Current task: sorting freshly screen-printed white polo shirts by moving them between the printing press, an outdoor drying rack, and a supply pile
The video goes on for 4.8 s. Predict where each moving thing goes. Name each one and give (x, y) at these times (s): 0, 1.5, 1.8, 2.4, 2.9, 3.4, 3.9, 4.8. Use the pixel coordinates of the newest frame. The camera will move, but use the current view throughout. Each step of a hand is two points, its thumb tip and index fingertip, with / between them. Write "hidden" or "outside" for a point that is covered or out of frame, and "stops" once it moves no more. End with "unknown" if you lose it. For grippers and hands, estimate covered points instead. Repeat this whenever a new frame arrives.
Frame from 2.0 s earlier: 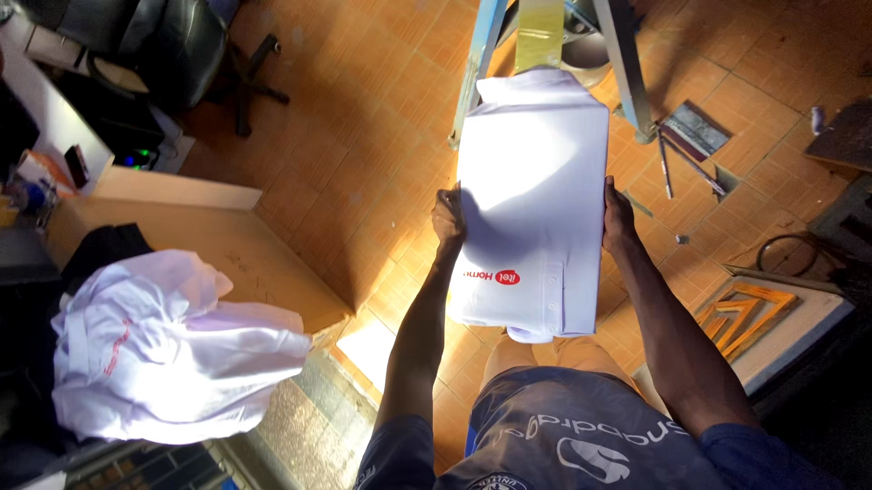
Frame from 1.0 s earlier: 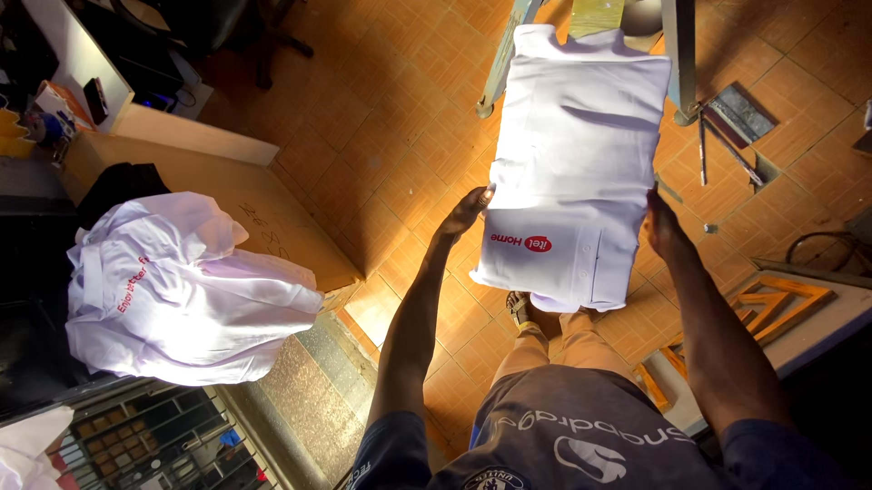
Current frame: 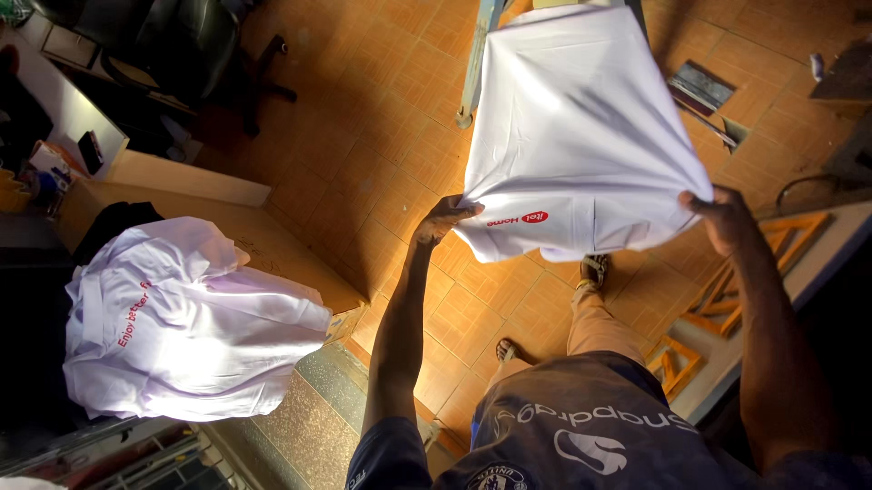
white polo shirt with red itel Home logo: (579, 143) (94, 476) outside outside outside outside outside outside
left hand: (483, 207)/(464, 209) outside outside outside outside outside outside outside
right hand: (681, 198)/(672, 186) (92, 379)/(106, 364) (34, 484)/(55, 463) outside outside outside outside outside

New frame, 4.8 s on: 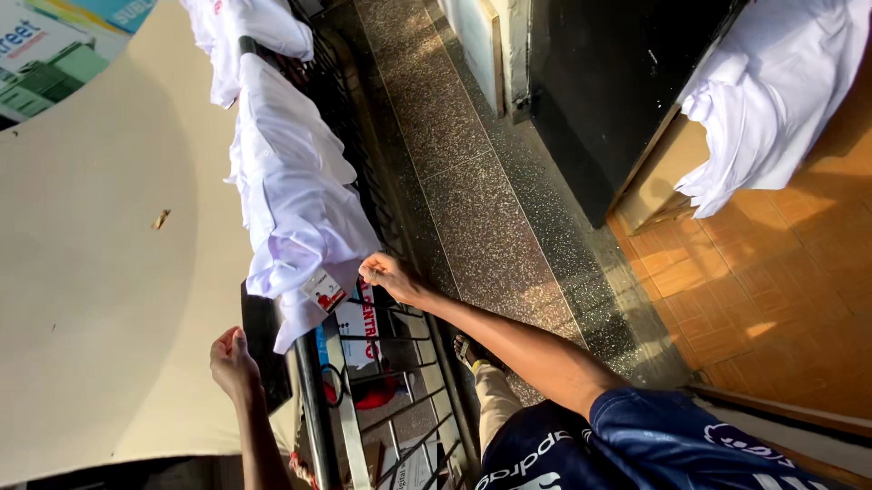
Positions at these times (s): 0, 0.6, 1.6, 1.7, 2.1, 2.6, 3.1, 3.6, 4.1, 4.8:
left hand: (236, 333)/(238, 331) outside unknown
right hand: (364, 272)/(360, 271) outside unknown

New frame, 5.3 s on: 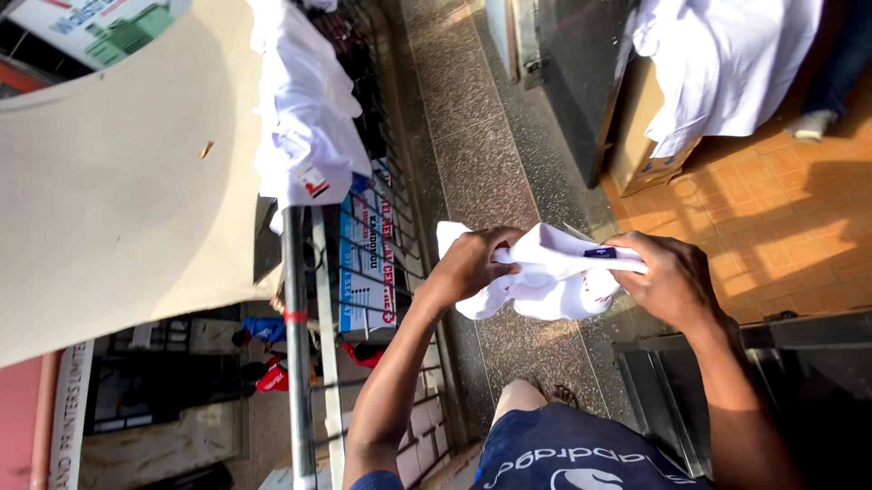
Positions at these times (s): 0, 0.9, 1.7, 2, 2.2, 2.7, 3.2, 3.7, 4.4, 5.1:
white polo shirt with red Enjoy better life print: (545, 272) (785, 118) (715, 87) (715, 68) (706, 56) (654, 82) (626, 94) (588, 52) stops
left hand: (517, 272)/(521, 239) (708, 23)/(690, 29) outside outside outside outside outside outside outside outside
right hand: (621, 270)/(609, 247) outside outside outside outside outside outside outside outside outside

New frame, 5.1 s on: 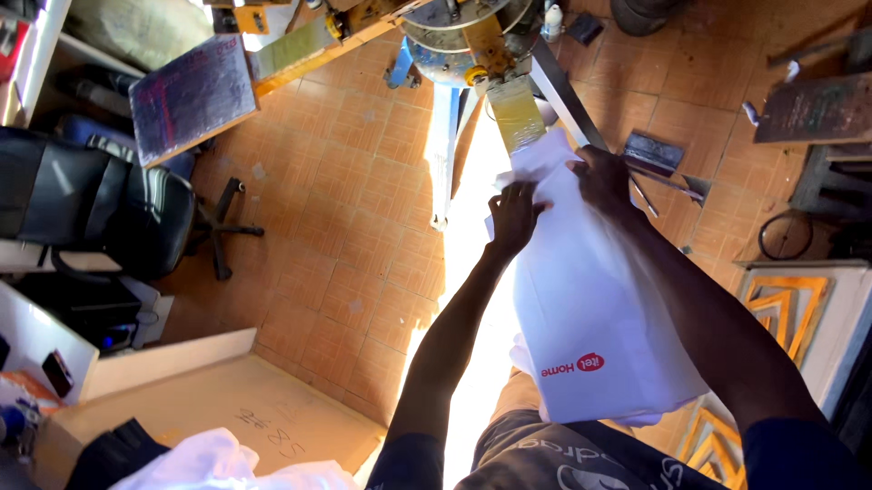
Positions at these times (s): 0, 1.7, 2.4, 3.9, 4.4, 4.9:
white polo shirt with red itel Home logo: (593, 286) (591, 394) outside outside outside outside
rotating screen-printing press with platens: (456, 20) hidden outside stops
left hand: (551, 207)/(535, 185) (508, 421)/(507, 391) outside outside outside outside
right hand: (568, 162)/(573, 157) (700, 419)/(687, 405) outside outside outside outside

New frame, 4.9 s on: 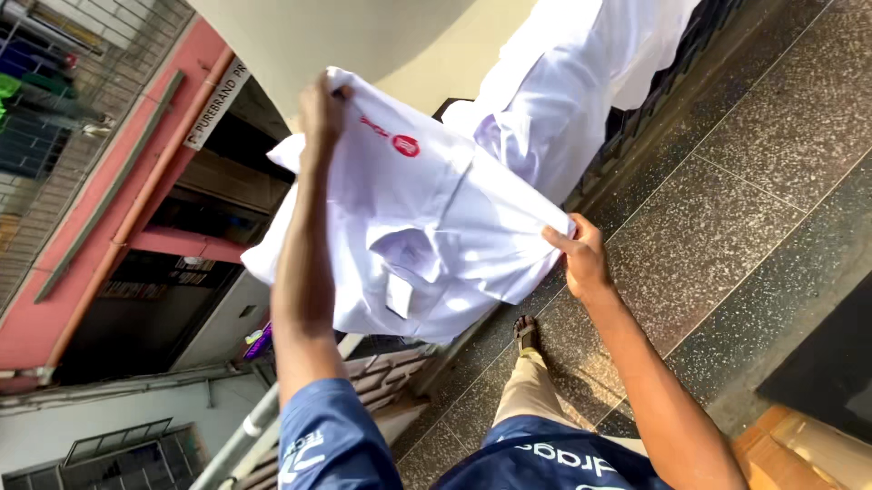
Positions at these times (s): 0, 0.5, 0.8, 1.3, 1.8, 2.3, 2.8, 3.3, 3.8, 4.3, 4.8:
white polo shirt with red itel Home logo: (416, 225) (442, 167) (469, 180) (479, 189) (468, 194) stops
left hand: (342, 101)/(340, 94) (392, 63)/(383, 73) (455, 105)/(451, 107) (475, 127)/(464, 115) (725, 285)/(723, 276) outside outside outside unknown
right hand: (545, 236)/(555, 230) (591, 199)/(611, 191) (573, 171)/(587, 169) (567, 193)/(576, 196) outside outside outside outside unknown

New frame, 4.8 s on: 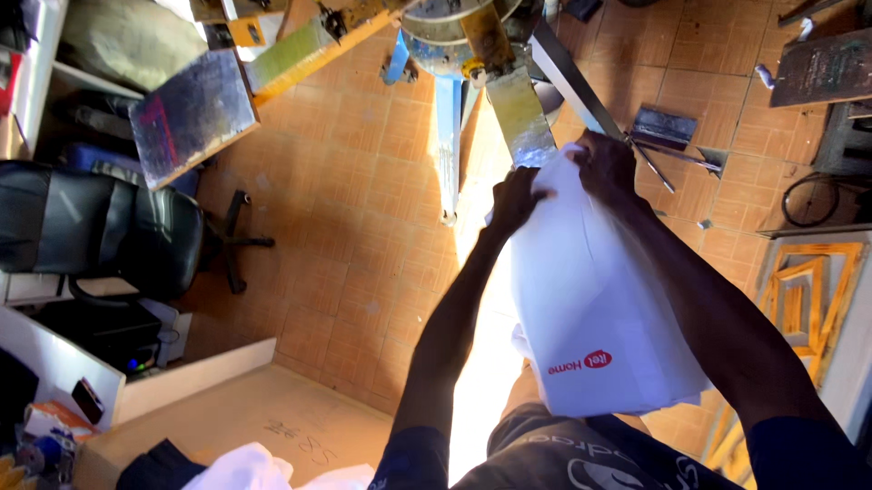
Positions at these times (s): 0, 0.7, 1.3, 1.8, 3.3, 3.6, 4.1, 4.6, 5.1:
white polo shirt with red itel Home logo: (593, 286) (564, 247) (566, 245) (596, 276) outside outside outside outside outside
rotating screen-printing press with platens: (452, 16) (530, 145) hidden hidden hidden hidden hidden hidden hidden
left hand: (558, 193)/(538, 164) (498, 257)/(507, 254) (512, 318)/(524, 320) (532, 420)/(536, 414) outside outside outside outside outside
right hand: (570, 153)/(577, 151) (655, 231)/(631, 239) (657, 282)/(650, 285) (763, 440)/(742, 408) outside outside outside outside outside

